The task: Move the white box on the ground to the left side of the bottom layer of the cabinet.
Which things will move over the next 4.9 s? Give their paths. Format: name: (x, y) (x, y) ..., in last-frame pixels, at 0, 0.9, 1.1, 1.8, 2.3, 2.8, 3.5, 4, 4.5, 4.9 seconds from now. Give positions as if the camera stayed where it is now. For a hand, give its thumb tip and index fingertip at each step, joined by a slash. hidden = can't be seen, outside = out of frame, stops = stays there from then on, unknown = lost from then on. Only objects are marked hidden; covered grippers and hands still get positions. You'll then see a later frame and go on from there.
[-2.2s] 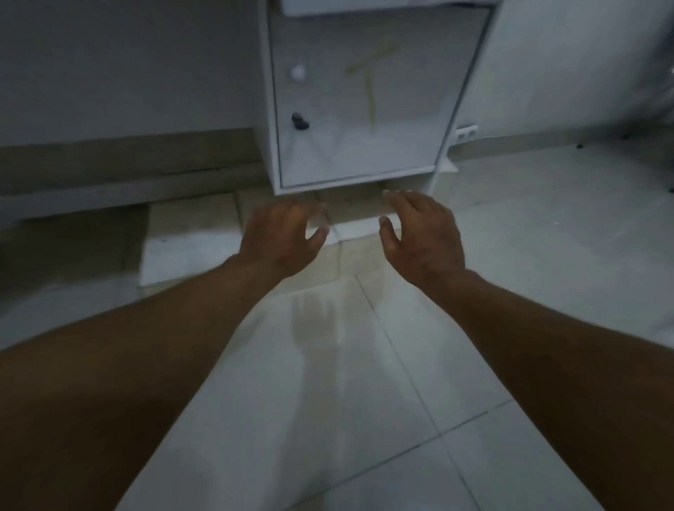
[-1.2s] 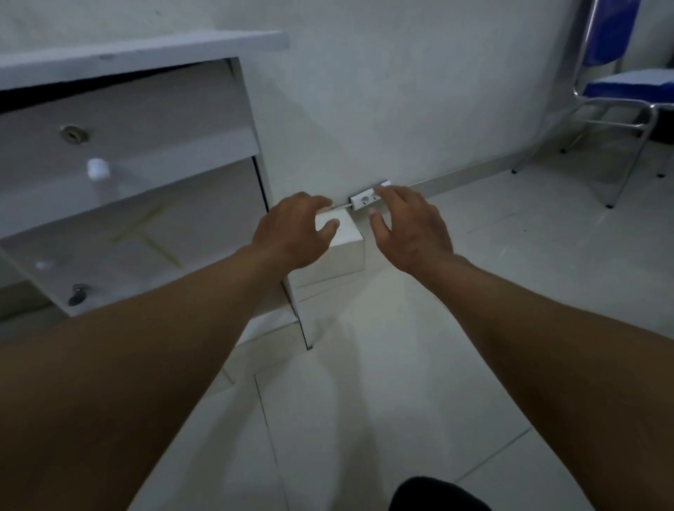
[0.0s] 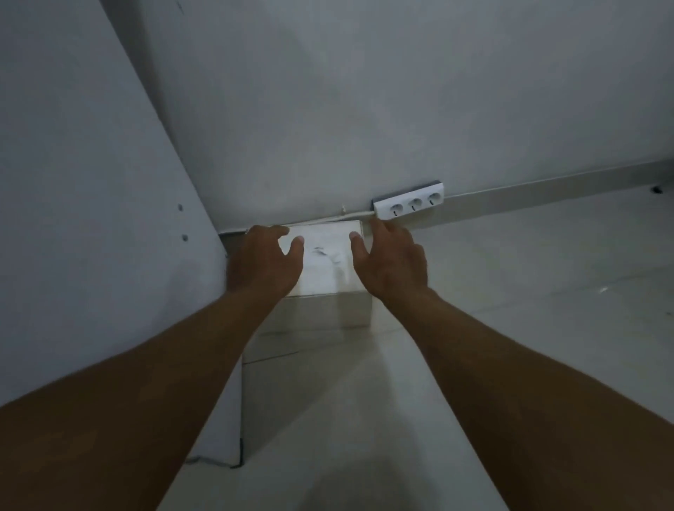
white cardboard box with torn mark on lid: (315, 272) (307, 271) (312, 279) (372, 345) outside outside hidden hidden hidden outside
left hand: (300, 234)/(287, 228) (276, 256)/(244, 265) (281, 265)/(251, 272) (331, 313)/(281, 299) (339, 504)/(264, 420) outside unknown
right hand: (356, 233)/(370, 223) (333, 252)/(369, 236) (340, 261)/(376, 244) (429, 330)/(506, 314) outside outside unknown

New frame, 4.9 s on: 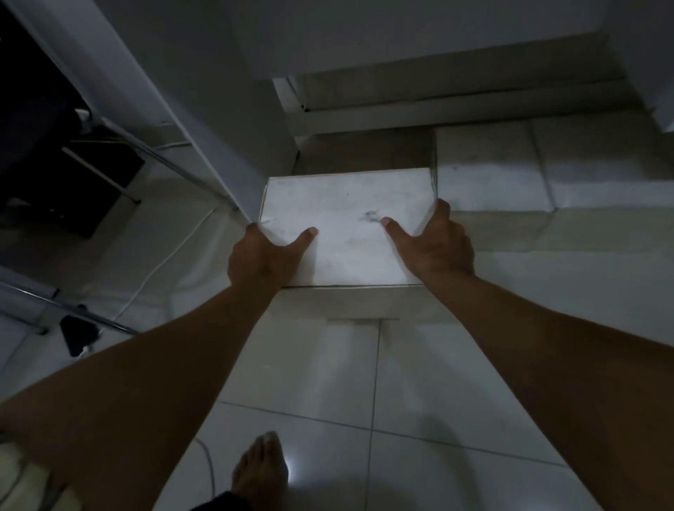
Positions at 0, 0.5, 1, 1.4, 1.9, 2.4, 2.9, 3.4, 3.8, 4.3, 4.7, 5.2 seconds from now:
white cardboard box with torn mark on lid: (351, 240) (355, 257) (361, 261) (359, 263) (351, 260) (357, 262) (367, 251) (373, 249) (379, 247) (382, 234) (383, 210) (386, 186)
left hand: (313, 225)/(262, 227) (326, 248)/(288, 245) (341, 257)/(303, 237) (351, 303)/(349, 251) (330, 276)/(298, 262) (336, 258)/(289, 254) (352, 226)/(314, 211) (367, 247)/(324, 230) (369, 261)/(361, 228) (370, 281)/(373, 236) (368, 249)/(374, 209) (373, 225)/(377, 184)
right hand: (385, 217)/(439, 200) (383, 242)/(430, 230) (392, 249)/(437, 231) (379, 264)/(412, 237) (376, 241)/(405, 217) (378, 250)/(415, 229) (391, 269)/(422, 246) (392, 264)/(435, 244) (382, 305)/(404, 261) (395, 276)/(405, 237) (399, 243)/(405, 212) (397, 220)/(404, 191)

